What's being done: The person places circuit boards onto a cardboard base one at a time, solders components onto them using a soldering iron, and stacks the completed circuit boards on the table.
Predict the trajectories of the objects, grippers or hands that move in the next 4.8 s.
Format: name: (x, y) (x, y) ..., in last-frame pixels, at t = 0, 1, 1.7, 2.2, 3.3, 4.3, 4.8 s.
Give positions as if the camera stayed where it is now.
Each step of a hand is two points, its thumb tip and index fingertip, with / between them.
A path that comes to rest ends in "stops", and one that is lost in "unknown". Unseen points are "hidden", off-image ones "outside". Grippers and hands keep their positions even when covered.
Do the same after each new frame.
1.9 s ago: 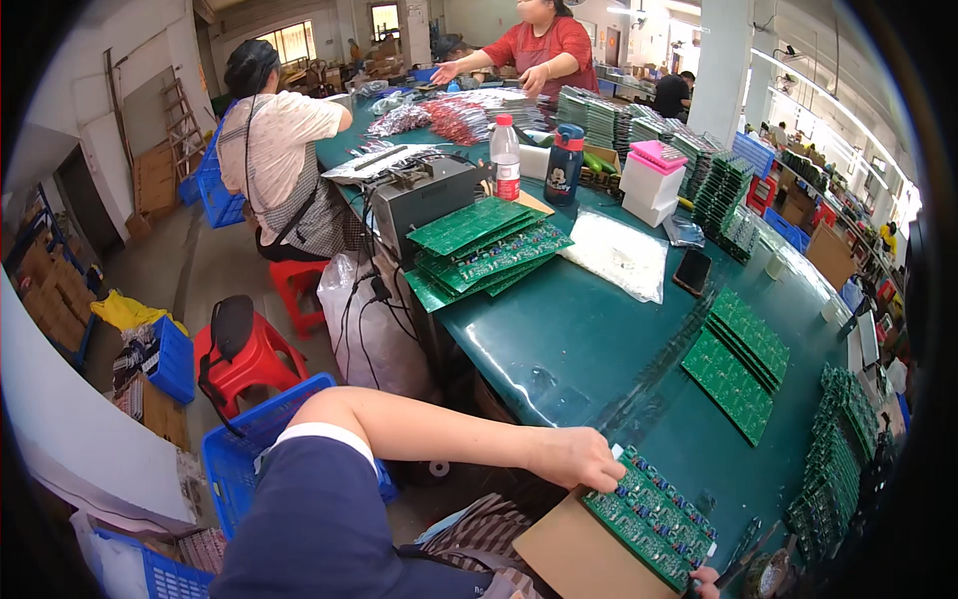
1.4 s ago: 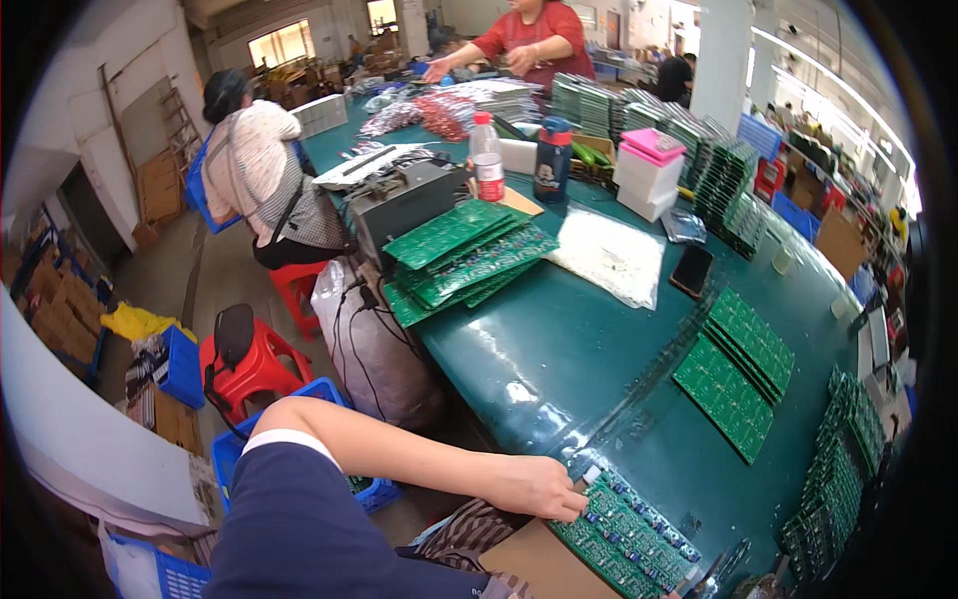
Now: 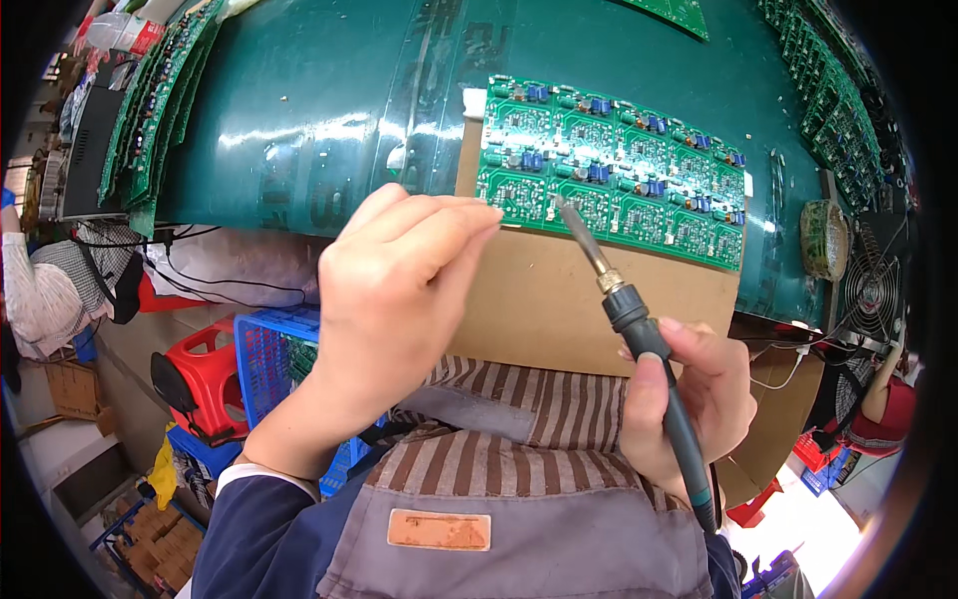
soldering iron: (644, 341) (599, 339) (672, 355) (656, 344) (726, 350) (710, 354) (705, 349)
thin solder wire: (509, 226) (516, 217) (565, 230) (578, 226) (580, 238) (638, 242) (638, 240)
left hand: (472, 223)/(480, 216) (486, 230)/(495, 213) (520, 245)/(532, 227) (540, 249)/(559, 230) (551, 253)/(565, 239) (611, 254)/(628, 244) (605, 253)/(625, 241)
right hand: (632, 353)/(671, 313) (595, 346)/(616, 329) (673, 375)/(703, 356) (653, 367)/(681, 343) (725, 374)/(756, 351) (707, 371)/(731, 346) (700, 367)/(724, 342)

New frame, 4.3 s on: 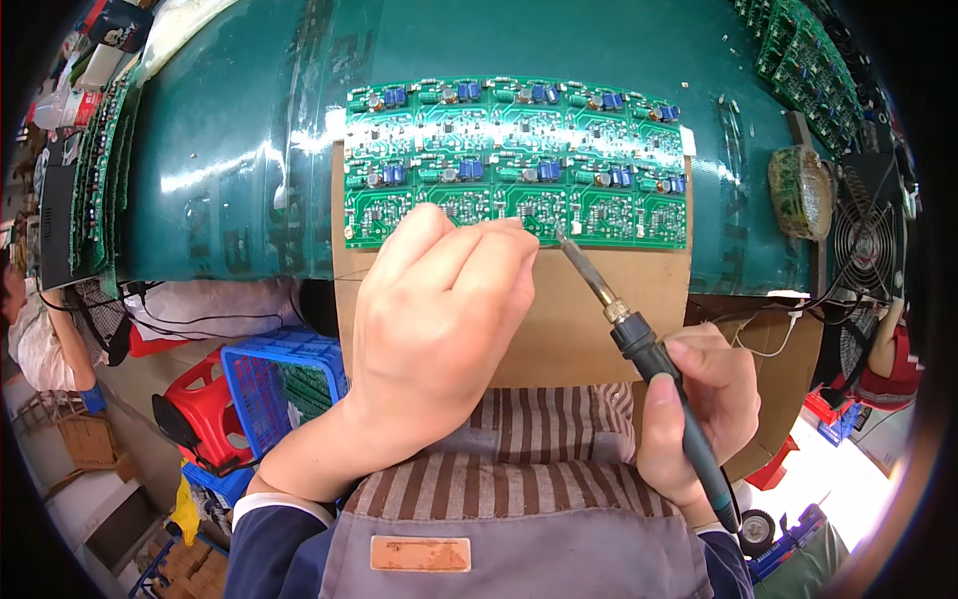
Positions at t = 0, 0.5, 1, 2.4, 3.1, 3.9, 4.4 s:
soldering iron: (650, 359) (642, 355) (707, 355) (733, 354) (827, 284) (760, 272) (753, 268)
thin solder wire: (539, 240) (542, 236) (416, 264) (469, 291) (502, 253) (465, 236) (465, 244)
left hand: (511, 257)/(523, 245) (507, 255)/(521, 241) (562, 259)/(584, 243) (630, 259)/(656, 243) (634, 262)/(647, 250) (635, 181)/(642, 174) (632, 190)/(646, 178)
right hand: (648, 379)/(676, 348) (638, 376)/(666, 344) (709, 375)/(731, 347) (732, 368)/(753, 342) (827, 295)/(833, 285) (766, 284)/(777, 259) (759, 285)/(772, 261)

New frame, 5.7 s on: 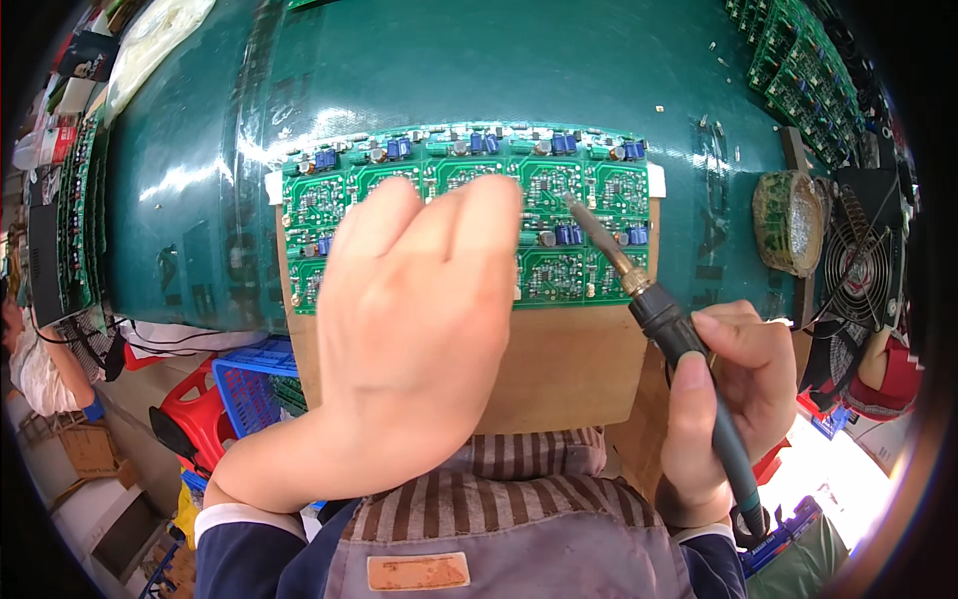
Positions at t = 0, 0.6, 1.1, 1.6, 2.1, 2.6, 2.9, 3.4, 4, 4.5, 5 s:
brown cardboard sheet: (539, 337) (539, 337) (539, 337) (539, 337) (539, 337) (539, 337) (539, 337) (539, 337) (539, 337) (466, 290) (453, 248)
soldering iron: (675, 338) (602, 338) (563, 349) (501, 342) (436, 349) (403, 347) (578, 349) (787, 335) (426, 228) hidden hidden
green circuit board panel: (467, 214) (467, 214) (467, 214) (467, 214) (467, 214) (467, 214) (467, 214) (469, 208) (453, 240) hidden hidden
left hand: (490, 230)/(506, 208) (448, 242)/(460, 223) (367, 248)/(362, 227) (384, 250)/(383, 232) (305, 255)/(298, 239) (321, 260)/(317, 243) (307, 251)/(304, 241) (313, 265)/(255, 184) (326, 335)/(283, 276) (296, 382)/(320, 276) (267, 227)/(268, 192)
right hand: (669, 357)/(700, 329) (596, 356)/(625, 325) (557, 368)/(590, 332) (503, 360)/(528, 330) (439, 370)/(460, 330) (406, 358)/(421, 331) (578, 371)/(612, 329) (781, 316)/(789, 301) (463, 304)/(416, 241) unknown

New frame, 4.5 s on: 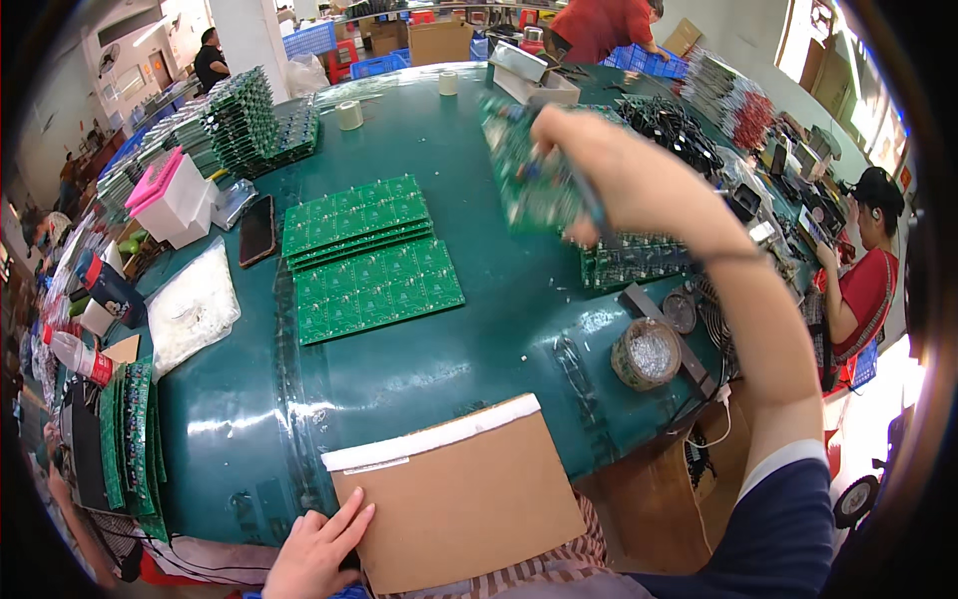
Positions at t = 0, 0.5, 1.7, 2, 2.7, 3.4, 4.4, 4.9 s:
brown cardboard sheet: (454, 497) (437, 477) (356, 223) (347, 185) (359, 192) (354, 177) (455, 512) (445, 521)
soldering iron: (576, 180) (566, 99) (486, 204) (474, 166) (462, 166) (506, 160) (565, 429) (587, 439)
green circuit board panel: (536, 172) (553, 107) hidden hidden hidden hidden hidden hidden
green circuit board panel: (353, 213) (353, 213) hidden hidden hidden hidden (436, 455) (429, 467)
left hand: (354, 574)/(364, 504) (326, 479)/(322, 459) (282, 270)/(286, 265) (278, 218)/(275, 218) (296, 218)/(287, 222) (271, 243)/(273, 226) (338, 545)/(341, 504) (329, 535)/(346, 517)
right hand: (589, 226)/(549, 155) (593, 124)/(554, 89) (433, 226)/(457, 196) (427, 177)/(443, 158) (422, 180)/(436, 162) (451, 182)/(478, 151) (568, 487)/(562, 466) (587, 483)/(588, 469)

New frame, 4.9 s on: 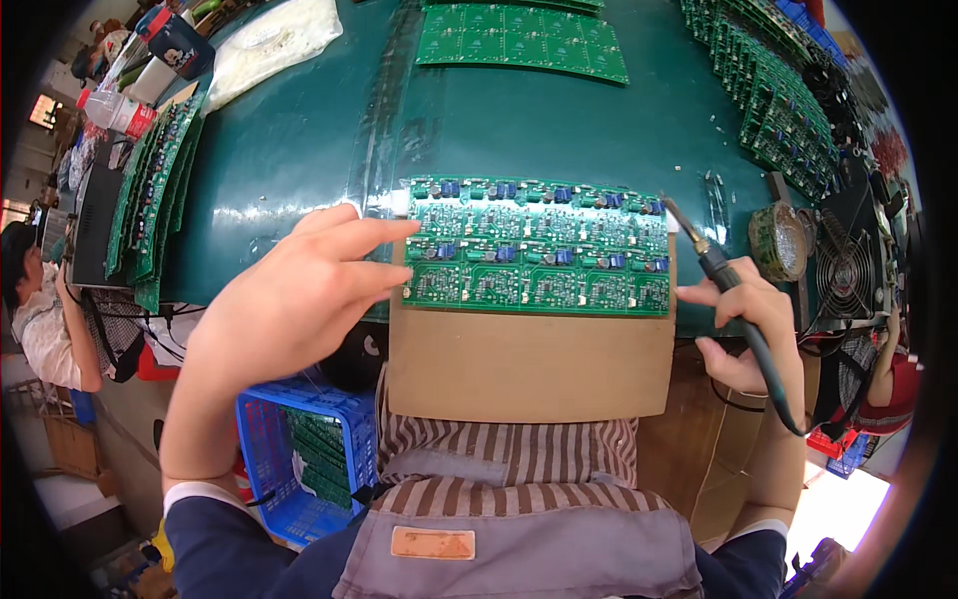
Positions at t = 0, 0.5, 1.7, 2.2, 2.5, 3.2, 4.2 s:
brown cardboard sheet: (531, 326) (495, 326) stops
soldering iron: (728, 285) (598, 287) (519, 313) (588, 317) (589, 315) (652, 323) (694, 327)
thin solder wire: hidden (497, 355) (442, 241) (477, 246) (493, 244) hidden hidden
left hand: (371, 306)/(408, 281) (479, 375)/(483, 362) (419, 252)/(417, 243) (448, 259)/(449, 251) (470, 263)/(473, 250) (514, 275)/(522, 257) (576, 276)/(591, 258)
right hand: (703, 342)/(721, 320) (508, 362)/(558, 358) (511, 331)/(534, 301) (583, 330)/(612, 312) (584, 328)/(612, 308) (647, 336)/(673, 316) (693, 336)/(713, 317)

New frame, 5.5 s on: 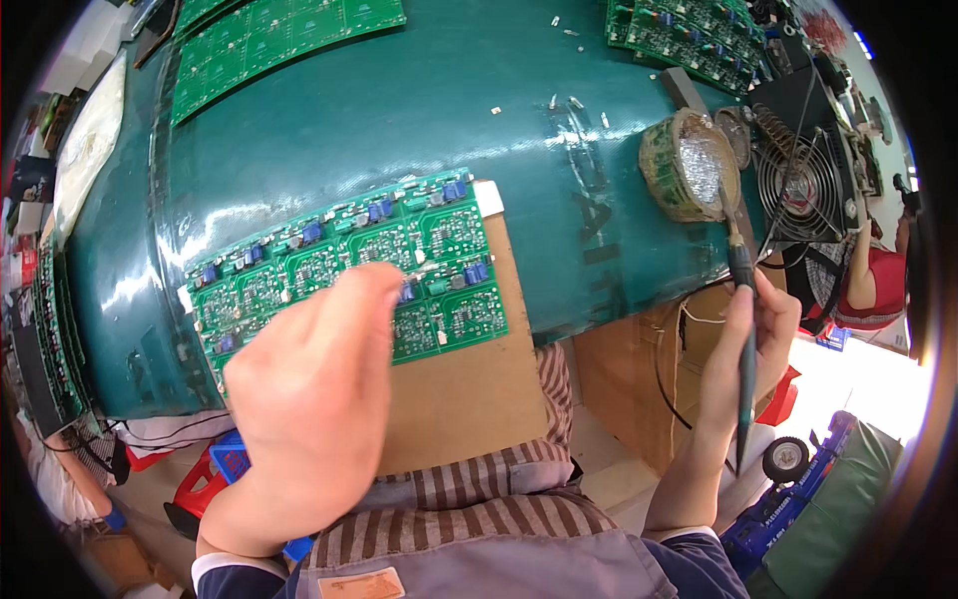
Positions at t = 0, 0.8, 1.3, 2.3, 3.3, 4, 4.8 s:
soldering iron: (742, 277) (608, 337) (583, 345) (588, 425) (602, 418) (670, 381) (608, 412)
thin solder wire: (419, 274) (281, 373) (276, 367) (301, 407) (304, 404) (299, 415) (436, 353)
left hand: (378, 301)/(383, 290) (436, 289)/(440, 275) (432, 271)/(439, 258) (458, 355)/(469, 338) (450, 353)/(461, 336) (453, 360)/(473, 336) (407, 371)/(402, 368)
right hand: (740, 291)/(749, 277) (599, 348)/(618, 313) (581, 362)/(605, 329) (588, 440)/(609, 415) (600, 430)/(623, 404) (675, 400)/(695, 376) (615, 440)/(635, 403)

